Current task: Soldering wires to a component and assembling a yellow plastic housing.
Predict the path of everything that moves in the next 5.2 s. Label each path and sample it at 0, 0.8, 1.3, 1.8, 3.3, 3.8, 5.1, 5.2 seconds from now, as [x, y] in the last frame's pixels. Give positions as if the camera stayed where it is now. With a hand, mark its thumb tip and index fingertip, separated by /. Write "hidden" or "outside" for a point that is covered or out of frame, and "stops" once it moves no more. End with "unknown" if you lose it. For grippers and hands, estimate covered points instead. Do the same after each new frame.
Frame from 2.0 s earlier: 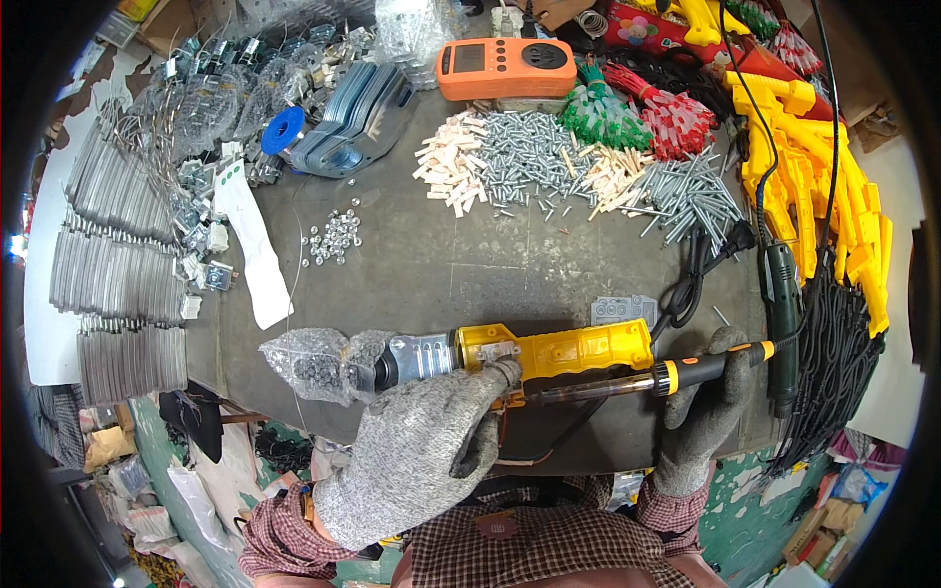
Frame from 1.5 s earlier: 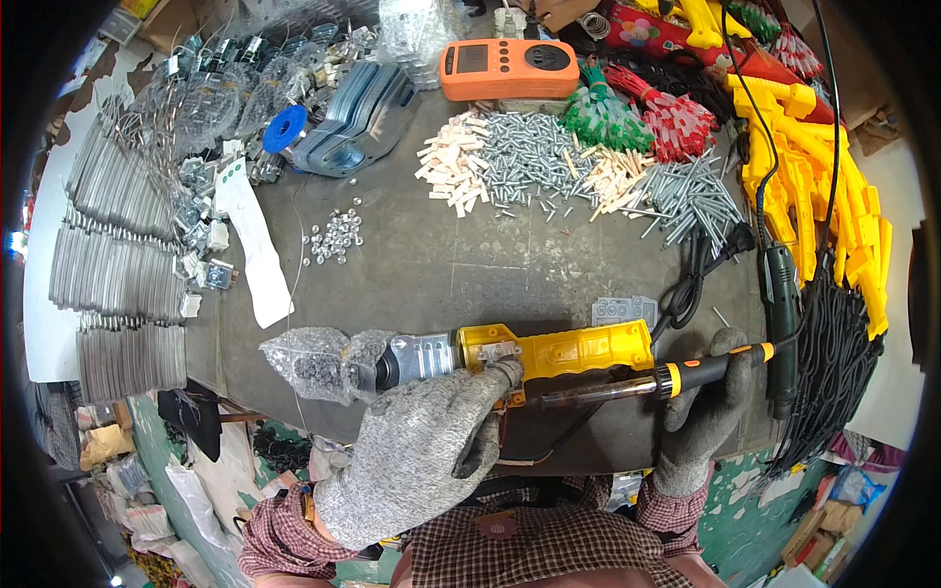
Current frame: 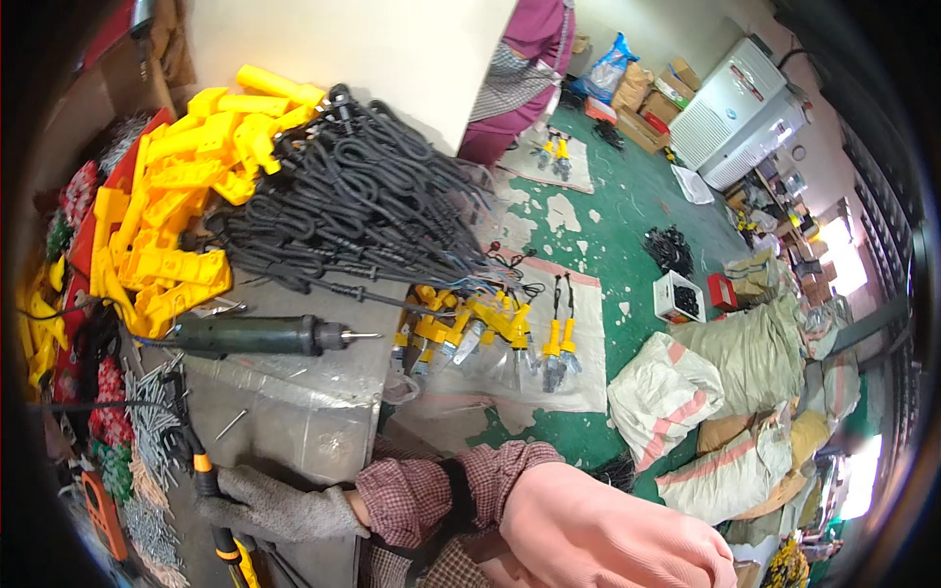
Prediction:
black and orange soldering iron: [225, 547] [259, 519] [266, 510] [266, 492] [261, 532] [279, 510] [278, 515] [275, 517]
yellow-handled tool with bubble-wrapped head: [247, 570] outside outside outside stops
right hand: [207, 512]/[225, 516] [219, 466]/[236, 474] [220, 457]/[237, 464] [224, 448]/[238, 448] [220, 485]/[238, 483] [240, 456]/[246, 450] [252, 495]/[242, 456] [254, 500]/[239, 461]

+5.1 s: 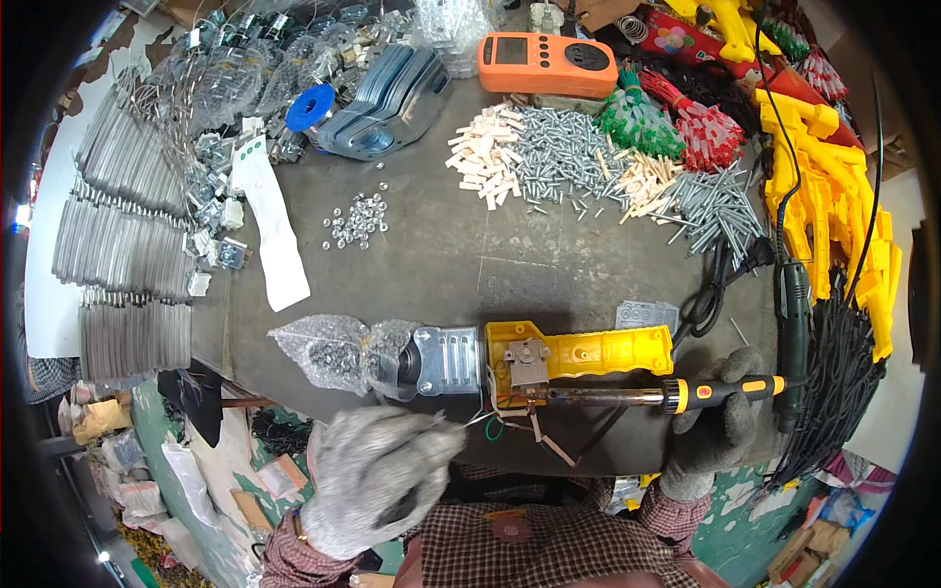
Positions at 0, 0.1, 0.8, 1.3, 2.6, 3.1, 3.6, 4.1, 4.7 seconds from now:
black and orange soldering iron: [676, 395] [677, 394] [676, 392] [677, 391] [669, 390] [662, 394] [664, 395] [670, 399] [695, 391]
thin solder wire: [365, 360] [379, 355] [376, 358] [372, 356] [308, 304] stops
left hand: [430, 462]/[443, 438] [461, 458]/[486, 427] [478, 449]/[499, 421] [484, 446]/[507, 416] [508, 455]/[537, 435] [510, 459]/[516, 425] [503, 458]/[505, 405] [500, 450]/[511, 393] [512, 438]/[529, 374]
right hand: [734, 399]/[731, 359] [732, 403]/[728, 356] [731, 389]/[725, 360] [730, 390]/[721, 359] [729, 385]/[714, 361] [726, 385]/[714, 359] [729, 386]/[713, 366] [736, 387]/[725, 362] [759, 385]/[745, 364]

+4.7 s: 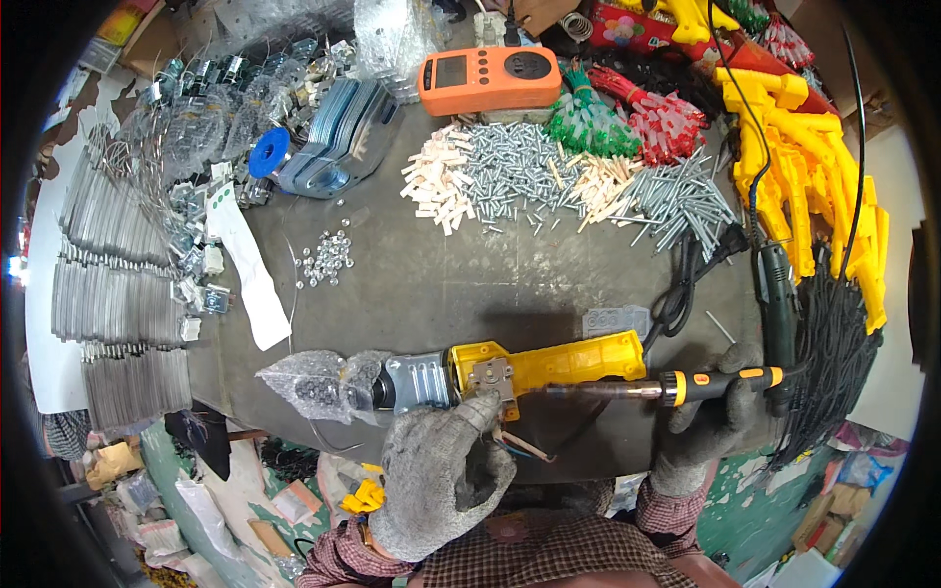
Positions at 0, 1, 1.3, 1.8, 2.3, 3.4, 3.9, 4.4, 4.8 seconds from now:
black and orange soldering iron: [675, 388] [739, 239] [666, 101] [629, 88] [645, 102] [679, 79] [670, 82] [657, 86] [655, 95]
left hand: [489, 453]/[494, 394] [494, 442]/[495, 376] [491, 441]/[493, 380] [495, 444]/[494, 383] [492, 446]/[497, 384] [488, 446]/[493, 385] [492, 443]/[500, 376] stops
right hand: [740, 377]/[726, 356] [794, 301]/[782, 265] [691, 170]/[694, 129] [686, 181]/[651, 149] [698, 182]/[667, 162] [738, 107]/[717, 102] [721, 109]/[716, 107] [682, 166]/[676, 136] [703, 199]/[670, 173]

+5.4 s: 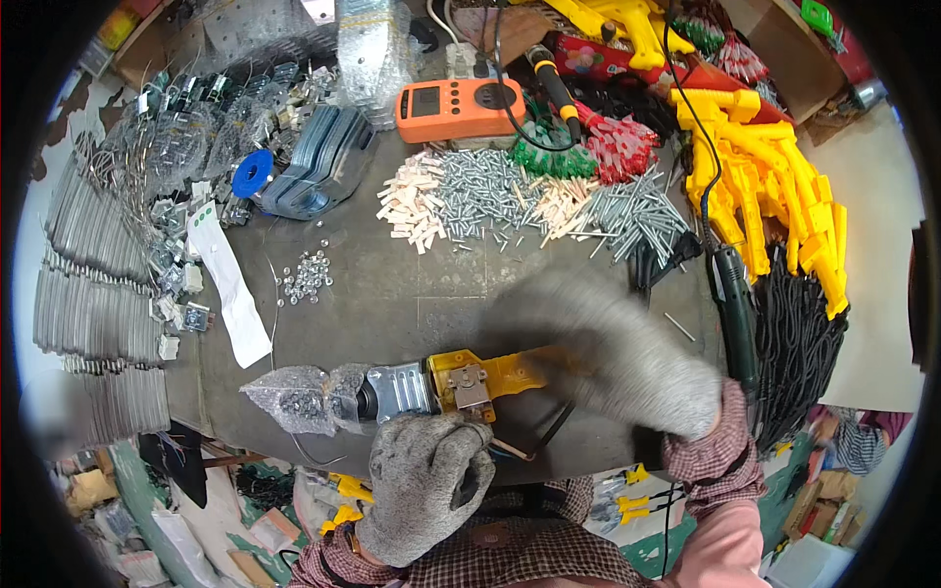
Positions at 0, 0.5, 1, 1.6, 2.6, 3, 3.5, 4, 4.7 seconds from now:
left hand: [472, 459]/[482, 432] [468, 467]/[473, 429] [466, 452]/[459, 433] [463, 457]/[466, 437] [461, 458]/[464, 432] [460, 456]/[469, 441] [457, 450]/[467, 426] [432, 434]/[433, 394] [427, 461]/[475, 436]
right hand: [538, 363]/[501, 319] [493, 426]/[465, 382] [489, 409]/[473, 376] [490, 412]/[471, 371] [486, 414]/[469, 377] [490, 408]/[472, 373] [489, 411]/[469, 376] [484, 398]/[466, 376] [476, 411]/[460, 378]

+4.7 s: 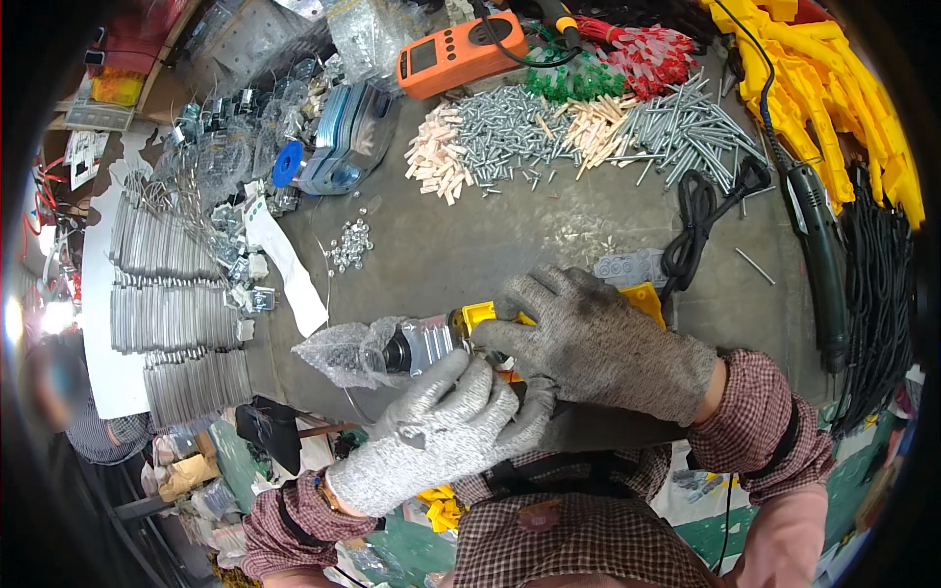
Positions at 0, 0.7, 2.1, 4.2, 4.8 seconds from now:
yellow-handled tool with bubble-wrapped head: [473, 329] [475, 330] [481, 334] [488, 326] [493, 330]
black power cord with plug: [690, 235] [690, 235] [690, 235] [690, 235] [714, 216]
left hand: [472, 420]/[521, 394] [465, 393]/[478, 380] [470, 397]/[479, 369] [497, 407]/[519, 358] [479, 411]/[503, 341]
right hand: [516, 367]/[499, 331] [515, 360]/[501, 328] [533, 422]/[527, 354] [564, 399]/[566, 380] [749, 151]/[773, 134]

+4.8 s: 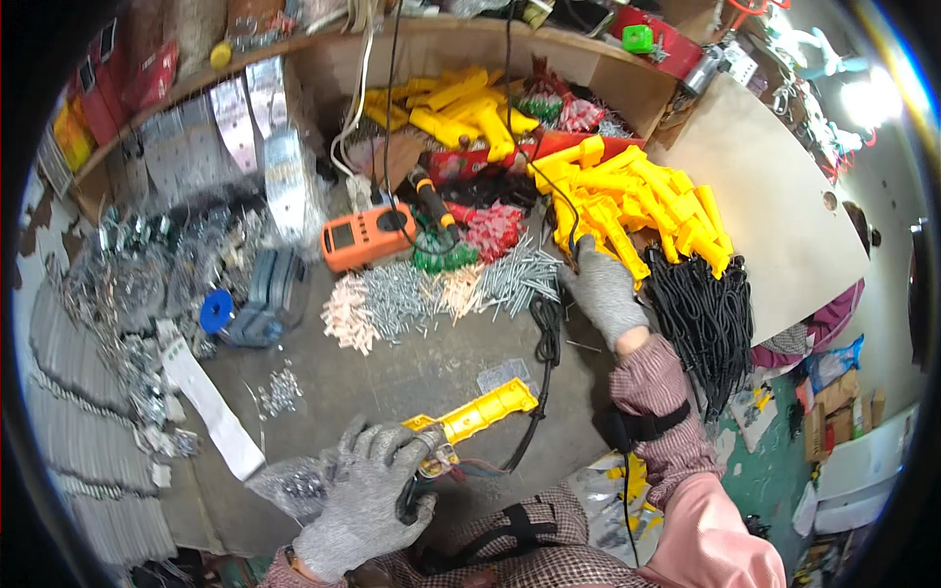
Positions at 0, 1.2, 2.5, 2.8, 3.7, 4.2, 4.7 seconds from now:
yellow-handled tool with bubble-wrapped head: [423, 435] [402, 417] [412, 438] [410, 445] [405, 441] [397, 429] [416, 431]
black power cord with plug: [547, 326] [469, 302] [440, 371] [435, 368] [435, 364] [437, 357] [460, 321]
left hand: [429, 500]/[435, 439] [406, 454]/[385, 382] [396, 428]/[391, 413] [400, 433]/[394, 411] [391, 419]/[409, 405] [381, 463]/[371, 395] [363, 469]/[362, 423]
right hand: [564, 276]/[580, 258] [389, 213]/[390, 205] [370, 217]/[367, 193] [366, 216]/[366, 194] [364, 214]/[366, 195] [376, 228]/[379, 199] [395, 225]/[378, 204]

